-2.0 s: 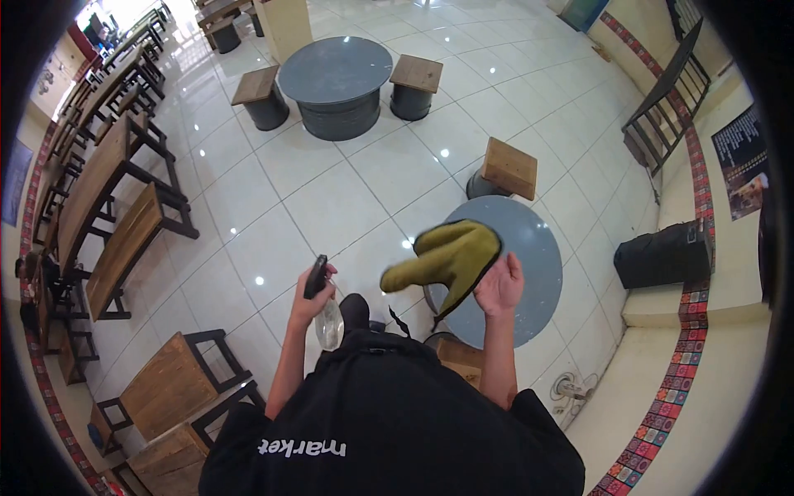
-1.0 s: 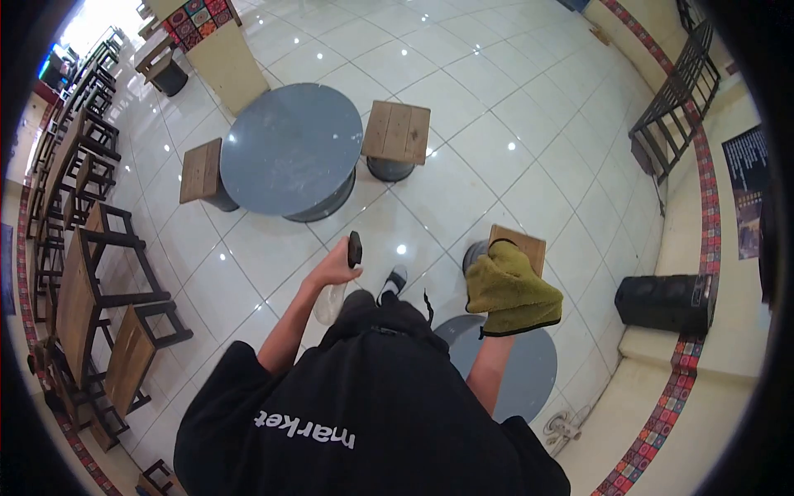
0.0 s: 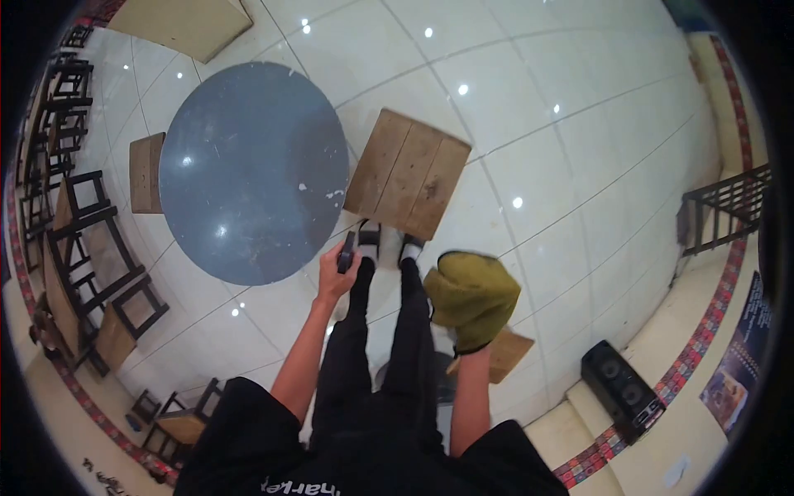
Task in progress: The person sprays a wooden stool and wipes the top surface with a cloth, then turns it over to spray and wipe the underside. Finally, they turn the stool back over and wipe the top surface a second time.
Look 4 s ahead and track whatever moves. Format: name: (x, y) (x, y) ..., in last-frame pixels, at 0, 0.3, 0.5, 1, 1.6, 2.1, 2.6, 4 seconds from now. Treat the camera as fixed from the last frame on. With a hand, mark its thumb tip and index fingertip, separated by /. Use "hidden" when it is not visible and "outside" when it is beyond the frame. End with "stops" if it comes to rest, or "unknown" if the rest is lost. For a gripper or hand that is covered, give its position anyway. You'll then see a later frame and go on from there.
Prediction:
clear spray bottle with black trigger: (346, 263) (364, 255) (369, 250) (375, 243) (373, 256) (393, 262) (378, 258) (379, 256)
olive green and black cloth: (473, 295) (451, 277) (456, 272) (455, 231) (401, 128) (372, 206) (390, 136) (366, 180)
left hand: (359, 250)/(352, 252) (376, 244)/(372, 243) (378, 237)/(375, 236) (384, 230)/(380, 232) (374, 236)/(368, 228) (370, 243)/(373, 234) (376, 245)/(377, 243) (381, 243)/(380, 237)
right hand: (472, 293)/(478, 280) (450, 273)/(454, 262) (456, 273)/(458, 262) (452, 222)/(453, 210) (401, 139)/(397, 127) (364, 218)/(347, 208) (378, 141)/(377, 124) (375, 205)/(363, 199)

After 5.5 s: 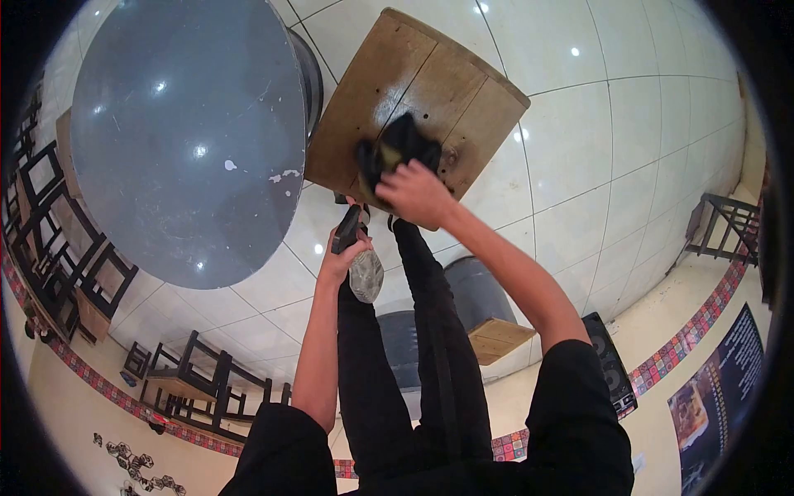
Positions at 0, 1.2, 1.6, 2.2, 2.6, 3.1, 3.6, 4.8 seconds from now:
olive green and black cloth: (397, 155) (500, 95) (437, 200) (484, 95) (428, 128) (402, 132) (420, 43) (349, 160)
left hand: (367, 243)/(365, 226) (369, 247)/(352, 202) (370, 242)/(349, 200) (373, 246)/(356, 201) (370, 244)/(364, 209) (369, 241)/(367, 210) (368, 243)/(365, 228) (369, 247)/(363, 209)
right hand: (397, 192)/(386, 185) (498, 101)/(506, 100) (421, 237)/(421, 232) (459, 113)/(467, 111) (420, 150)/(423, 142) (385, 165)/(391, 159) (411, 32)/(416, 17) (348, 196)/(330, 187)

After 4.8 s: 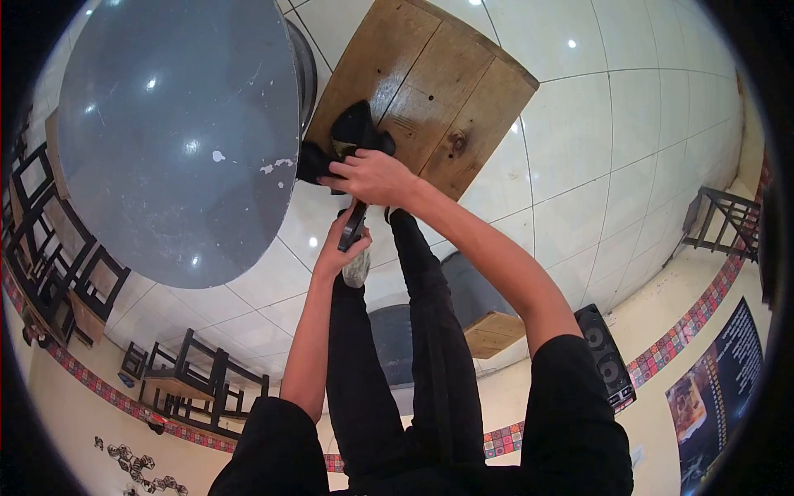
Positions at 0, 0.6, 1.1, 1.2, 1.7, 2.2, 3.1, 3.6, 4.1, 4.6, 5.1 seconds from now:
clear spray bottle with black trigger: (355, 253) (361, 251) (360, 251) (363, 251) (359, 241) (393, 259) (398, 261) (403, 257) stops
olive green and black cloth: (346, 146) (386, 46) (352, 130) (354, 108) outside (368, 141) (394, 131) (461, 71) (488, 130) (488, 114) (465, 162)
left hand: (369, 240)/(361, 200) (372, 238)/(364, 197) (372, 239)/(362, 197) (373, 236)/(356, 187) (367, 223)/(348, 175) (393, 241)/(383, 202) (402, 245)/(380, 197) stops
right hand: (346, 186)/(326, 176) (347, 65)/(336, 46) (353, 166)/(319, 156) (364, 127)/(330, 113) outside (358, 168)/(337, 151) (414, 163)/(400, 139) (482, 84)/(466, 66) (474, 161)/(475, 136) (491, 124)/(495, 104) (452, 166)/(455, 156)

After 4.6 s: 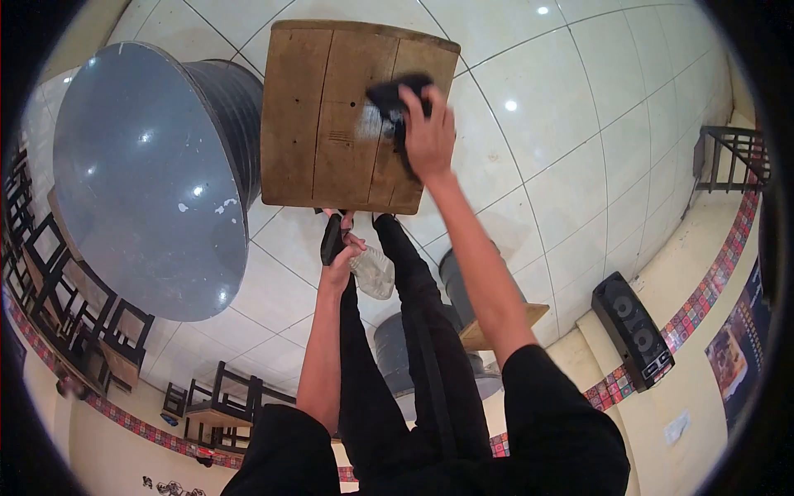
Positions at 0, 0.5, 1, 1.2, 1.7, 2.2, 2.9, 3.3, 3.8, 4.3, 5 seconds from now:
clear spray bottle with black trigger: (363, 264) (364, 265) (363, 266) (362, 266) (359, 264) (354, 265) (344, 264) (341, 265) (345, 265) (348, 262) (351, 260)
olive green and black cloth: (402, 105) (396, 159) (421, 93) (411, 67) (340, 173) (313, 108) (324, 68) (301, 147) (420, 82) (357, 56) (311, 18)
left hand: (357, 251)/(331, 207) (358, 252)/(334, 208) (359, 252)/(334, 207) (357, 252)/(333, 206) (356, 250)/(351, 218) (354, 254)/(344, 214) (349, 255)/(347, 220) (348, 254)/(347, 222) (347, 254)/(338, 212) (349, 252)/(342, 211) (351, 251)/(345, 212)
right hand: (411, 114)/(404, 94) (384, 167)/(383, 156) (419, 63)/(422, 56) (403, 32)/(410, 16) (344, 178)/(328, 170) (313, 120)/(288, 116) (300, 46)/(278, 31) (289, 170)/(271, 168) (430, 70)/(420, 36) (358, 51)/(336, 26) (283, 19)/(272, 11)

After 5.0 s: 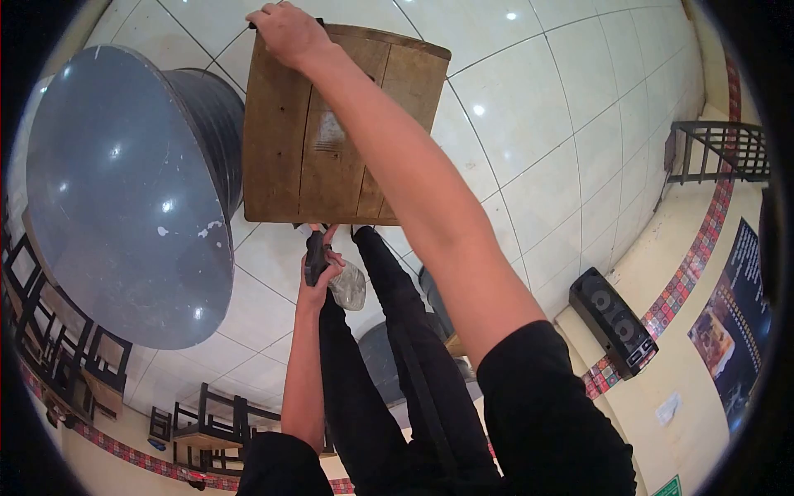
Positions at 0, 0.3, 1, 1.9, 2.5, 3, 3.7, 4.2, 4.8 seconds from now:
clear spray bottle with black trigger: (340, 279) (339, 278) (341, 283) (375, 265) (350, 283) (334, 274) (333, 277) (324, 272) (311, 229)
olive green and black cloth: (298, 27) (394, 81) (416, 213) (433, 246) (494, 98) (415, 172) (413, 202) (412, 222) (458, 176)
stool with square wooden top and gray drum base: (337, 126) (337, 126) (337, 126) (337, 126) (337, 126) (337, 126) (337, 126) (337, 126) (376, 115)
left hand: (339, 269)/(330, 230) (339, 270)/(331, 228) (337, 271)/(317, 219) (399, 239)/(392, 239) (364, 251)/(368, 210) (357, 240)/(350, 207) (356, 242)/(352, 232) (338, 242)/(345, 200) (313, 185)/(309, 165)
right hand: (269, 27)/(258, 19) (390, 41)/(361, 18) (418, 220)/(426, 194) (445, 248)/(445, 236) (478, 101)/(496, 82) (393, 202)/(383, 186) (463, 76)/(470, 58) (408, 236)/(414, 216) (477, 153)/(466, 157)

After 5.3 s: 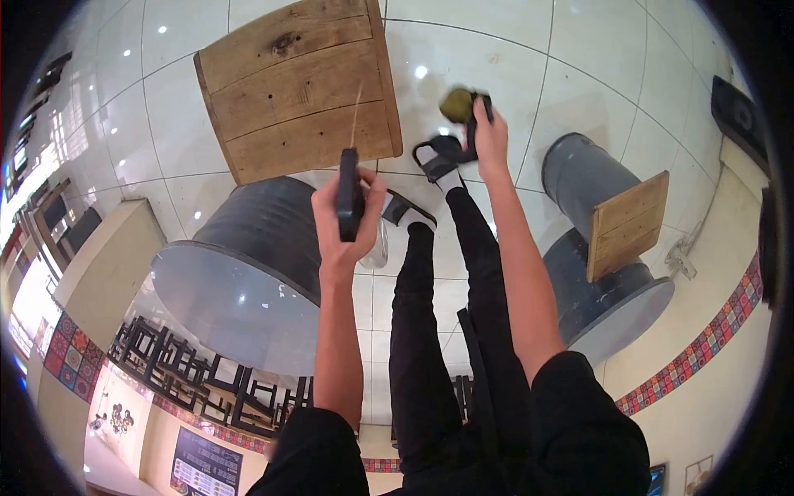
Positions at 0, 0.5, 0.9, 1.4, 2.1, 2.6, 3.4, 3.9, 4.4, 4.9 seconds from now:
clear spray bottle with black trigger: (367, 229) (377, 224) (376, 200) (372, 213) (372, 236) (366, 240) (256, 207) (314, 239) (341, 260) (326, 255)
olive green and black cloth: (466, 117) (472, 75) outside (384, 83) (424, 57) (447, 31) (408, 184) (401, 80) (431, 134) (405, 139)
stool with square wooden top and gray drum base: (301, 89) (301, 89) (301, 89) (301, 89) (326, 94) (333, 94) (331, 96) (290, 103) (256, 112) (256, 112)
left hand: (380, 181)/(374, 182) (395, 165)/(388, 164) (348, 141)/(342, 151) (352, 149)/(345, 156) (360, 165)/(355, 173) (365, 171)/(360, 183) (239, 156)/(241, 156) (289, 206)/(288, 205) (329, 214)/(329, 217) (307, 212)/(304, 207)
right hand: (479, 98)/(468, 111) (489, 62)/(473, 57) (364, 27)/outside (378, 118)/(375, 84) (411, 95)/(415, 63) (430, 58)/(431, 27) (402, 178)/(410, 176) (390, 75)/(400, 76) (436, 109)/(430, 115) (416, 118)/(398, 118)

